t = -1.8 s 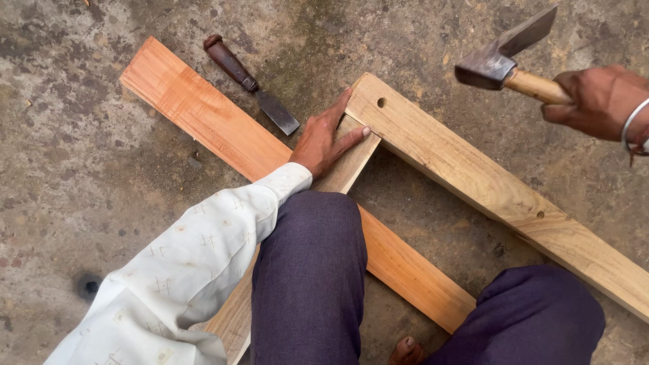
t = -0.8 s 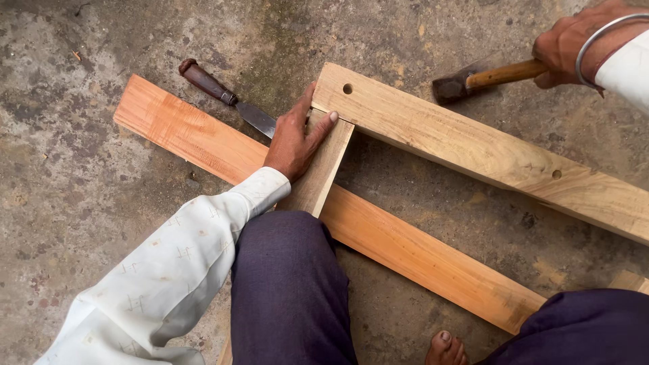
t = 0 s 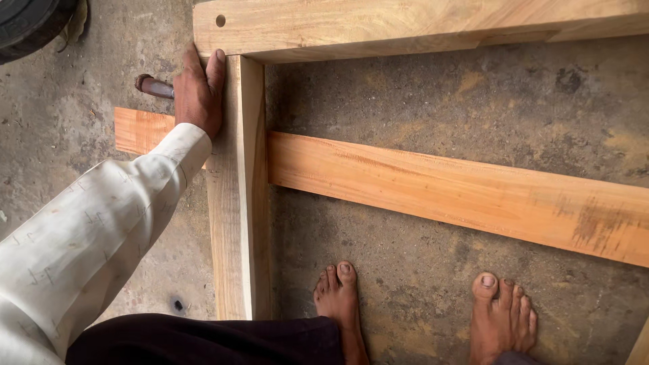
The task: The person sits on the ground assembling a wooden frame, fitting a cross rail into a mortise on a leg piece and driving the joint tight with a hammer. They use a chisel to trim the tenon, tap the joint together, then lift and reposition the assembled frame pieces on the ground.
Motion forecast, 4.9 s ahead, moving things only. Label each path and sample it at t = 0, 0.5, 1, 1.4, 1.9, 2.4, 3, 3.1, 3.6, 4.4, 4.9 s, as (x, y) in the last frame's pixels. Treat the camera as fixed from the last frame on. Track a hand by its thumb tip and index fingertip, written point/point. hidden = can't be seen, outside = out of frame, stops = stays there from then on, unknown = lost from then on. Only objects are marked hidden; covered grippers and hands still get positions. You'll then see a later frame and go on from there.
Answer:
adze hammer with wooden handle: hidden hidden hidden hidden hidden outside outside outside outside (469, 77) (454, 88)
pale wooden rail with tenon: (238, 243) (244, 234) (240, 215) (238, 207) (235, 204) (257, 239) (284, 230) (291, 234) (305, 218) (297, 219) (306, 218)
thick wooden leg piece with drilled holes: (487, 20) (487, 20) (487, 20) (487, 20) (487, 20) (487, 20) (487, 20) (487, 20) (487, 20) outside outside
left hand: (219, 50)/(197, 41) (217, 56)/(215, 79) (194, 56)/(199, 83) (198, 56)/(203, 76) (196, 48)/(209, 58) (226, 51)/(227, 75) (234, 41)/(253, 59) (238, 41)/(258, 60) (250, 28)/(265, 48) (293, 34)/(233, 30) (296, 42)/(254, 50)
right hand: (486, 287)/(506, 289) (489, 309)/(503, 310) (485, 332)/(491, 328) (478, 340)/(481, 328) (488, 339)/(491, 329) (587, 212)/(594, 193) outside outside outside (473, 108)/(522, 57) (467, 109)/(517, 52)

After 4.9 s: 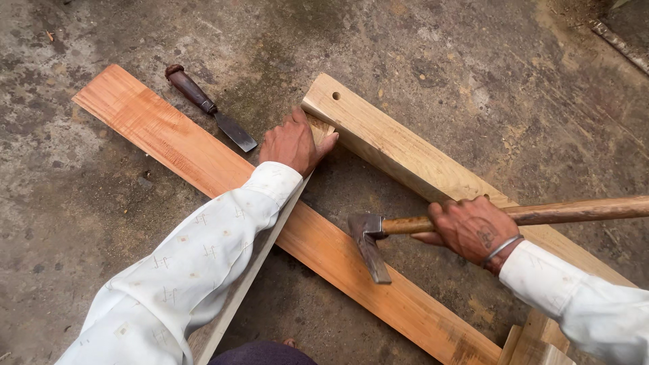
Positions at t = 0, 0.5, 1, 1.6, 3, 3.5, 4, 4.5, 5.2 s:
adze hammer with wooden handle: (426, 224) (425, 206) (449, 225) (435, 239) (394, 240) hidden hidden hidden (424, 235)
pale wooden rail with tenon: (253, 269) (248, 265) (246, 272) (242, 290) (255, 280) (230, 262) (219, 255) (239, 247) (246, 280)
thick wooden leg piece with drilled holes: (472, 193) (462, 181) (461, 184) (440, 178) stops
left hand: (334, 136)/(293, 115) (337, 139)/(296, 124) (340, 141)/(301, 124) (327, 189)/(295, 176) (281, 229)/(238, 210) (235, 208)/(226, 201) (235, 204)/(235, 208) (260, 171)/(258, 171) (268, 168)/(265, 160)
right hand: (417, 238)/(448, 221) (420, 218)/(451, 205) (451, 227)/(472, 221) (397, 204)/(401, 194) (304, 182)/(296, 163) (273, 164)/(292, 168) (274, 159)/(292, 175) (276, 155)/(296, 173) (418, 231)/(428, 227)

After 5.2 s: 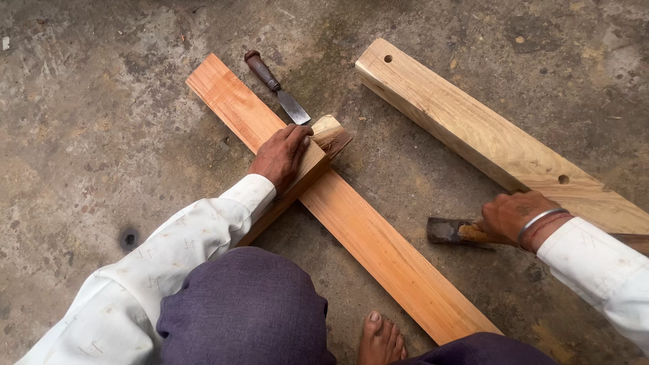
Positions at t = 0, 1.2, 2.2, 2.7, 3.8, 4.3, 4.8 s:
adze hammer with wooden handle: (485, 233) (485, 261) (425, 221) (425, 219) (424, 214) outside outside
chisel with dark wooden handle: (276, 87) (274, 32) (307, 66) (301, 62) (295, 58) (284, 74) (276, 83)
pale wooden rail with tenon: (253, 228) (238, 212) stops
left hand: (308, 140)/(310, 133) (302, 216)/(291, 201) (346, 89)/(325, 87) (339, 80)/(318, 80) (333, 65)/(313, 74) (323, 74)/(306, 82) (315, 85)/(304, 89)
right hand: (483, 229)/(502, 227) (482, 264)/(496, 272) (404, 222)/(420, 237) (404, 221)/(424, 236) (421, 194)/(409, 223) outside/(391, 49) outside

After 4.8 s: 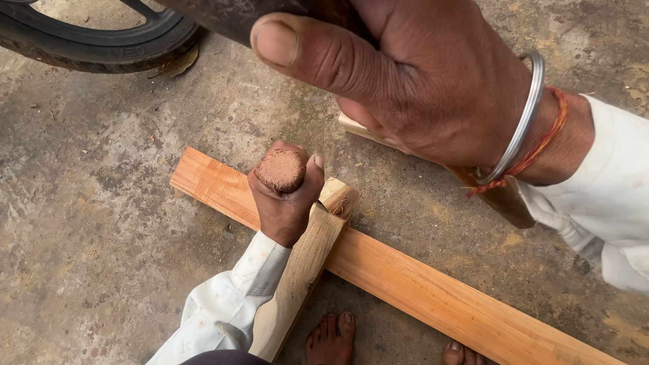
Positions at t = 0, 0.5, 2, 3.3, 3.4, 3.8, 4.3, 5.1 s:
adze hammer with wooden handle: (375, 51) (316, 99) (314, 159) (317, 49) (318, 63) (308, 87) (280, 91) (304, 118)
chisel with dark wooden handle: (286, 176) (286, 181) (288, 196) (308, 207) (299, 207) (277, 209) (290, 176) (281, 177)
left hand: (321, 162)/(311, 168) (319, 167)/(308, 177) (318, 185)/(300, 169) (337, 223)/(321, 216) (331, 222)/(316, 214) (321, 205)/(310, 194) (327, 167)/(309, 170) (308, 153)/(295, 153)
right hand: (259, 89)/(290, 89) (269, 145)/(338, 153) (311, 199)/(341, 178) (278, 76)/(312, 79) (290, 95)/(322, 95) (281, 117)/(289, 113) (272, 103)/(296, 121) (317, 144)/(343, 136)

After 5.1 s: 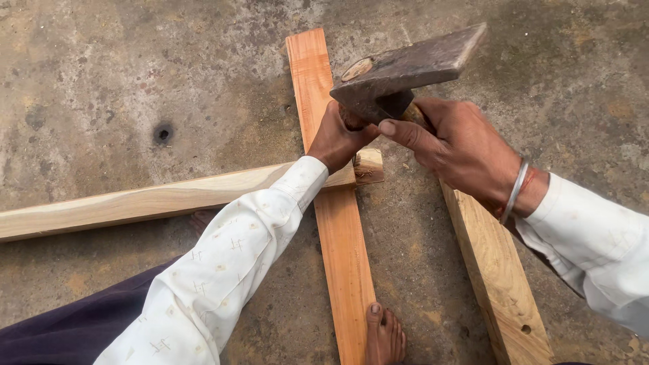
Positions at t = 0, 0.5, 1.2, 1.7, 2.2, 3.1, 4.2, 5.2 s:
adze hammer with wooden handle: (409, 101) (394, 111) (411, 97) (398, 100) (480, 91) (467, 152) (458, 150) (487, 257)
chisel with dark wooden handle: (352, 120) (353, 127) (359, 117) (355, 121) (360, 120) (280, 144) (282, 213) (344, 267)
pale wooden rail with tenon: (162, 201) (162, 201) (162, 201) (162, 201) (162, 201) (161, 202) (179, 220) (167, 301)
left hand: (384, 125)/(377, 116) (386, 126)/(377, 118) (383, 124)/(374, 121) (384, 126)/(374, 125) (386, 125)/(371, 131) (334, 177)/(328, 143) (319, 230)/(320, 198) (389, 293)/(362, 280)
right hand: (397, 125)/(416, 139) (379, 132)/(410, 146) (392, 120)/(420, 139) (371, 115)/(408, 139) (416, 102)/(436, 123) (419, 144)/(431, 159) (410, 141)/(426, 154) (427, 240)/(441, 250)

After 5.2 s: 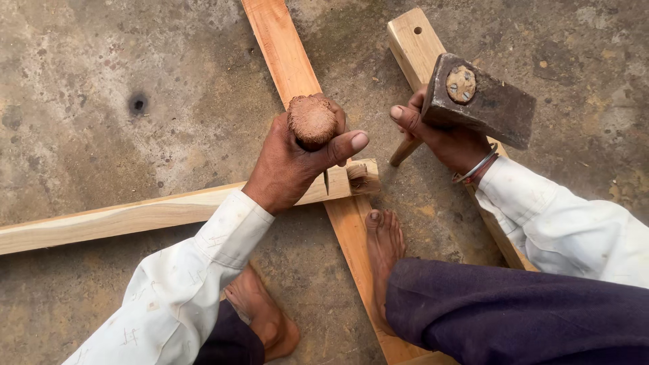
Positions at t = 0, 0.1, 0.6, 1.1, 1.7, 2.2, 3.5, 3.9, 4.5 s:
adze hammer with wooden handle: (451, 112) (456, 120) (466, 109) (469, 116) (483, 117) (450, 114) (402, 126) (481, 82) (478, 121)
chisel with dark wooden handle: (316, 134) (337, 132) (370, 134) (379, 127) (392, 126) (370, 135) (347, 150) (364, 135) (375, 143)
left hand: (361, 144)/(337, 147) (382, 145)/(355, 147) (405, 157)/(383, 143) (414, 150)/(395, 136) (415, 143)/(404, 126) (398, 144)/(384, 137) (379, 153)/(372, 151) (393, 133)/(371, 138) (405, 152)/(383, 149)
right hand: (394, 111)/(411, 122) (400, 113)/(415, 125) (412, 102)/(423, 115) (416, 104)/(427, 115) (425, 111)/(436, 130) (433, 130)/(435, 151) (380, 150)/(404, 158) (480, 94)/(460, 131) (478, 142)/(443, 155)

